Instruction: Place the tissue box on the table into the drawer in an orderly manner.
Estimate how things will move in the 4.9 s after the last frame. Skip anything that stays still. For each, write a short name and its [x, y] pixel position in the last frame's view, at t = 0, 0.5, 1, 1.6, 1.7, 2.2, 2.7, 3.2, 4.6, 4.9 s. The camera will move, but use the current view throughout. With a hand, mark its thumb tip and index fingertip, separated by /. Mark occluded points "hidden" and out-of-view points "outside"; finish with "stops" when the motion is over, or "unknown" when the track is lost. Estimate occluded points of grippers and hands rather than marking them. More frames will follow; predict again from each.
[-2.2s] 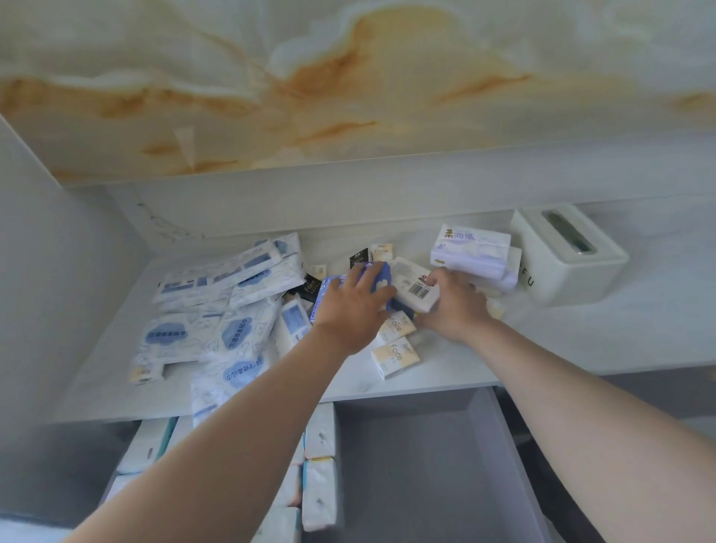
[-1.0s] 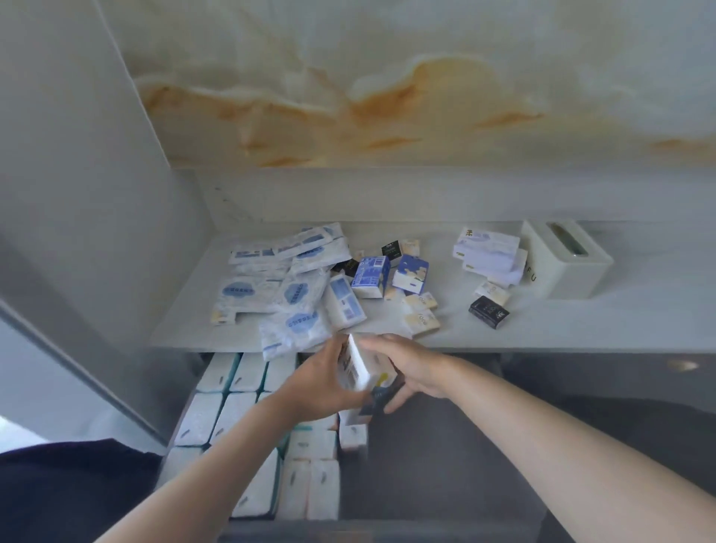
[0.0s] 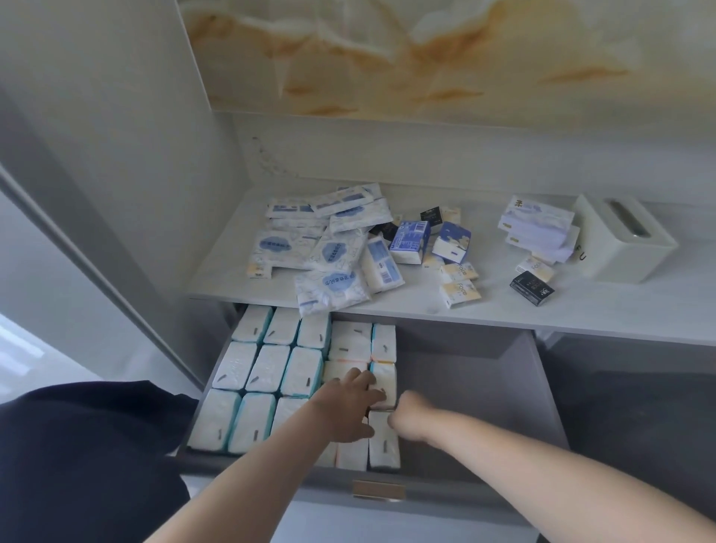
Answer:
yellow-white pocket tissue pack: [460, 293] [460, 293] [456, 297] [409, 325] [386, 335] [351, 348] [349, 336] [342, 327] stops
yellow-white pocket tissue pack: [459, 272] [459, 272] [452, 275] [437, 295] [424, 307] [372, 354] [372, 337] [363, 331] stops
yellow-white pocket tissue pack: [260, 269] [260, 269] [260, 269] [260, 269] [260, 269] [260, 269] [260, 269] [260, 269] hidden [288, 221]
flat white wipes pack with blue cloud: [332, 288] [332, 288] [332, 288] [332, 288] [332, 288] [332, 288] [332, 288] [332, 288] [311, 293] [278, 289]
left hand: [372, 423]/[385, 389] [413, 353]/[422, 339] [457, 305]/[455, 285] [407, 342]/[392, 327] [386, 351]/[369, 339] [357, 361]/[334, 345] [326, 371]/[341, 357] [317, 371]/[337, 358] [243, 252]/[226, 244] [287, 225]/[270, 203]
right hand: [396, 421]/[395, 417] [472, 292]/[453, 289] [473, 304]/[461, 270] [446, 306]/[443, 281] [431, 318]/[427, 293] [391, 355]/[369, 340] [377, 350]/[380, 333] [383, 355]/[366, 332] [289, 271]/[286, 250] [329, 242]/[322, 249]

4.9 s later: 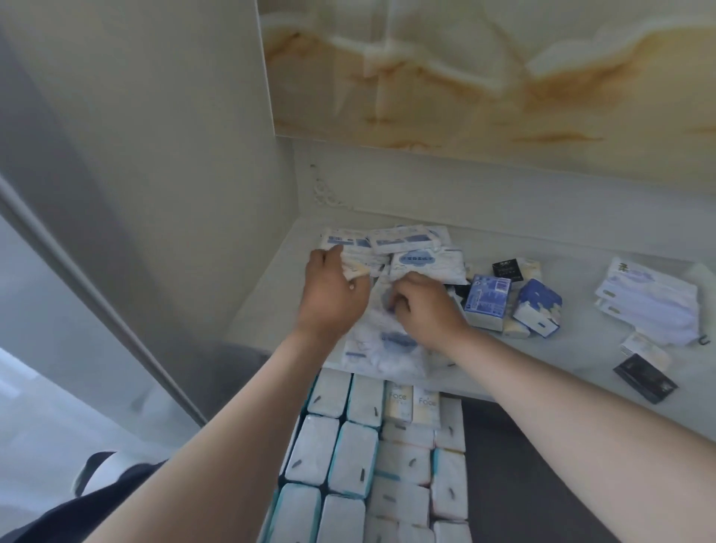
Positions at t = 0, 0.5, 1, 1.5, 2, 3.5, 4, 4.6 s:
yellow-white pocket tissue pack: [355, 270] [435, 317] [400, 305] [421, 353] [413, 439] hidden [397, 431] [397, 431]
yellow-white pocket tissue pack: hidden hidden [435, 306] [464, 362] [438, 446] [426, 439] stops
yellow-white pocket tissue pack: [516, 327] [516, 327] [516, 327] [516, 327] [516, 327] [516, 327] [516, 327] [543, 266]
blue tissue pack with printed label: [487, 301] [492, 306] [506, 297] stops
blue floral tissue pack: [538, 307] [561, 303] [559, 313] [559, 313] [559, 313] [559, 313] [549, 312] [565, 322]
flat white wipes pack with blue panels: [452, 327] [449, 327] [418, 331] stops
left hand: [356, 276]/[336, 246] [422, 333]/[456, 314] [394, 315]/[409, 293] [427, 373]/[438, 348] [419, 468]/[417, 428] [449, 422]/[456, 397] [490, 295]/[495, 279] [473, 282]/[475, 262]
right hand: [401, 298]/[389, 304] [497, 313]/[481, 294] [438, 312]/[437, 290] [459, 382]/[471, 360] [428, 469]/[449, 456] [480, 401]/[476, 397] [533, 330]/[540, 304] [538, 281]/[543, 245]

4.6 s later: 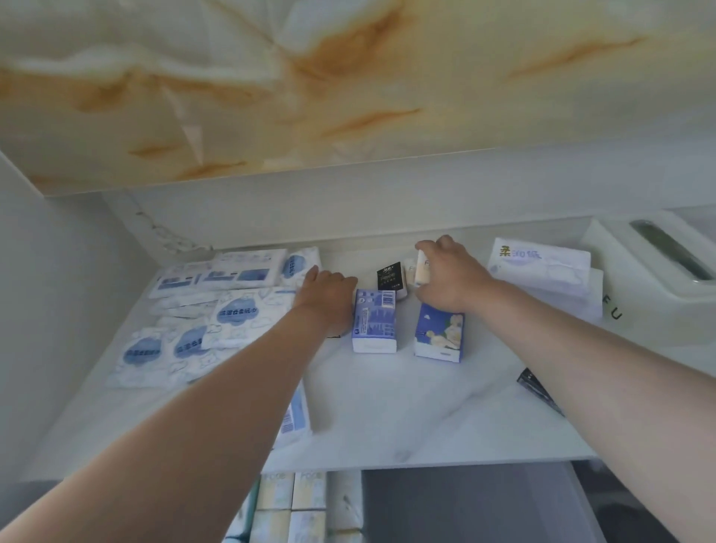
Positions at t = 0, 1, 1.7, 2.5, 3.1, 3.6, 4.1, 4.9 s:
yellow-white pocket tissue pack: hidden [346, 291] outside outside outside outside outside hidden
yellow-white pocket tissue pack: [411, 275] [391, 276] outside outside outside stops
yellow-white pocket tissue pack: [422, 269] [394, 279] outside outside outside outside outside hidden
left hand: [351, 306]/[354, 279] [356, 300]/[346, 260] outside outside outside outside outside [448, 466]/[454, 427]
right hand: [418, 289]/[419, 242] [395, 297]/[392, 248] outside outside outside outside outside [523, 407]/[510, 368]

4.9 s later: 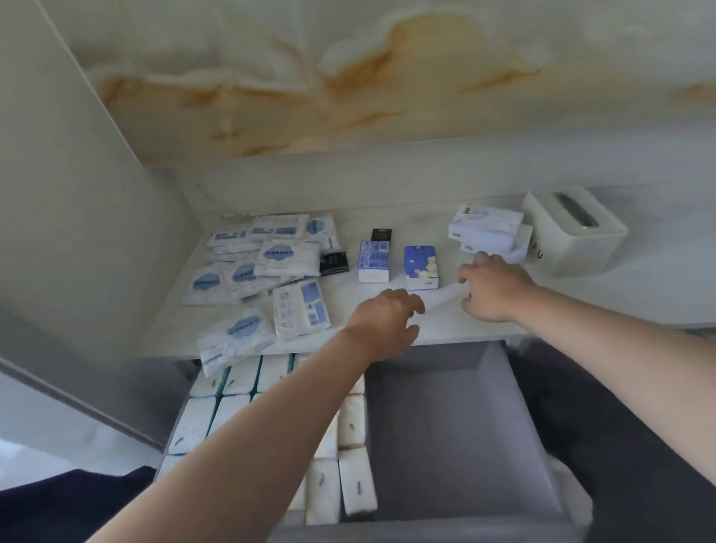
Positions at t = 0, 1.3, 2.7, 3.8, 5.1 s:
yellow-white pocket tissue pack: hidden [490, 260] [341, 459] [325, 479] [325, 479]
lavender tissue pack: [509, 246] [508, 230] [495, 239] stops
left hand: [417, 321]/[422, 304] [461, 276]/[465, 255] [307, 460]/[300, 419] [337, 430]/[325, 394] [306, 356]/[311, 351]
right hand: [466, 297]/[461, 279] [495, 274]/[482, 254] [330, 489]/[330, 449] [319, 404]/[326, 395] [342, 348]/[330, 353]

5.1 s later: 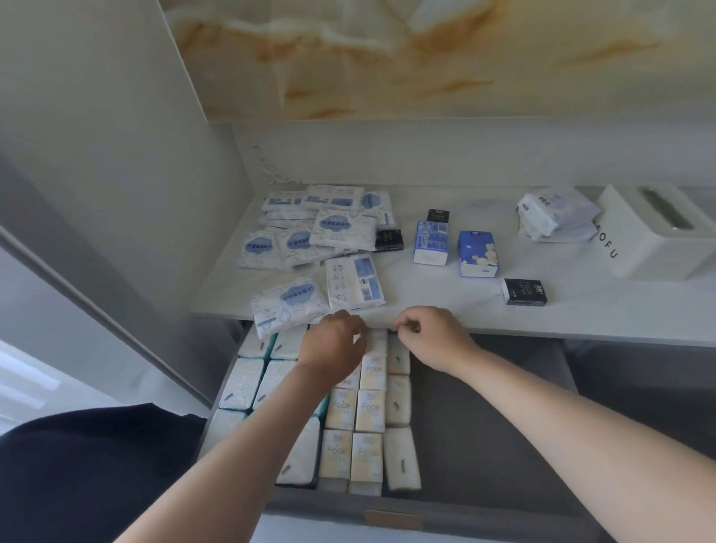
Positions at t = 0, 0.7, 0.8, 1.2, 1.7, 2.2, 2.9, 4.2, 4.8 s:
black pocket tissue pack: [524, 292] [464, 289] [452, 291] [428, 229] [434, 229] [451, 215] [402, 353] [439, 363] [412, 433]
black pocket tissue pack: [388, 240] [388, 240] [391, 234] [395, 242] [399, 251] [412, 233] [360, 365] [405, 391] [401, 388]
black pocket tissue pack: [437, 216] [437, 216] [437, 216] [437, 216] [435, 214] [457, 202] [397, 356] [401, 343] [401, 343]
left hand: [362, 331]/[366, 326] [418, 269]/[416, 249] [411, 261]/[412, 240] [390, 252]/[400, 228] [394, 243]/[396, 233] [411, 235]/[411, 212] [371, 367]/[362, 354] [414, 406]/[408, 371] [395, 398]/[399, 365]
right hand: [402, 326]/[388, 330] [472, 303]/[467, 279] [459, 302]/[457, 279] [434, 238]/[436, 217] [439, 232]/[423, 219] [466, 220]/[447, 192] [396, 372]/[383, 340] [433, 369]/[428, 358] [413, 439]/[422, 431]

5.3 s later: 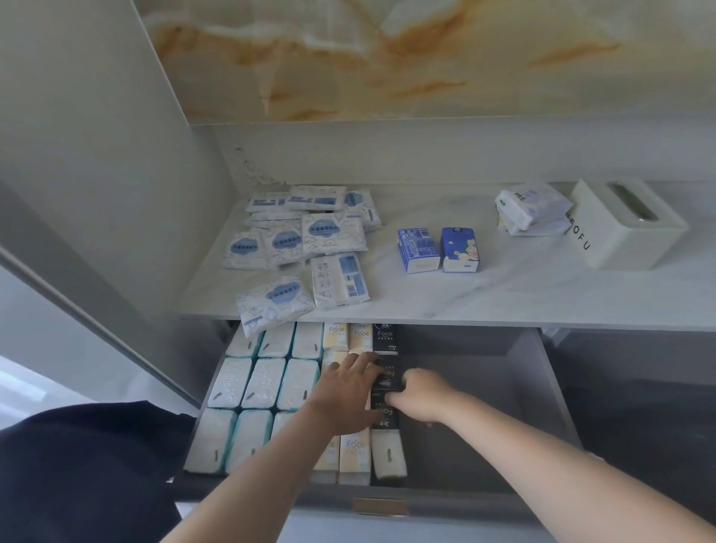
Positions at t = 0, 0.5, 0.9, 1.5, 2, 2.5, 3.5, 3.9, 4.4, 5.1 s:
yellow-white pocket tissue pack: hidden hidden hidden hidden hidden hidden [462, 202] [436, 203] [361, 311] [344, 373]
black pocket tissue pack: [385, 412] [385, 405] [380, 396] stops
black pocket tissue pack: [503, 191] [503, 191] [503, 191] [503, 191] [503, 191] [503, 191] [489, 195] [464, 191] [382, 288] [369, 365]
lavender tissue pack: [534, 206] [534, 206] [534, 206] [521, 203] [493, 195] [427, 203] [421, 206] stops
lavender tissue pack: [539, 226] [539, 226] [539, 226] [521, 222] [506, 219] [484, 211] [525, 232] stops
left hand: [385, 410]/[383, 363] [384, 422]/[383, 359] [412, 326]/[412, 302] [495, 218]/[501, 194] [491, 206]/[478, 173] [433, 217]/[413, 202] [456, 207]/[462, 191] [434, 213]/[433, 189] [368, 322]/[367, 286] [343, 402]/[343, 348]
right hand: [386, 398]/[402, 400] [398, 395]/[391, 359] [437, 305]/[427, 306] [525, 222]/[534, 200] [523, 217]/[518, 189] [487, 239]/[499, 206] [485, 207]/[483, 206] [472, 205]/[468, 187] [377, 298]/[370, 269] [367, 378]/[358, 355]

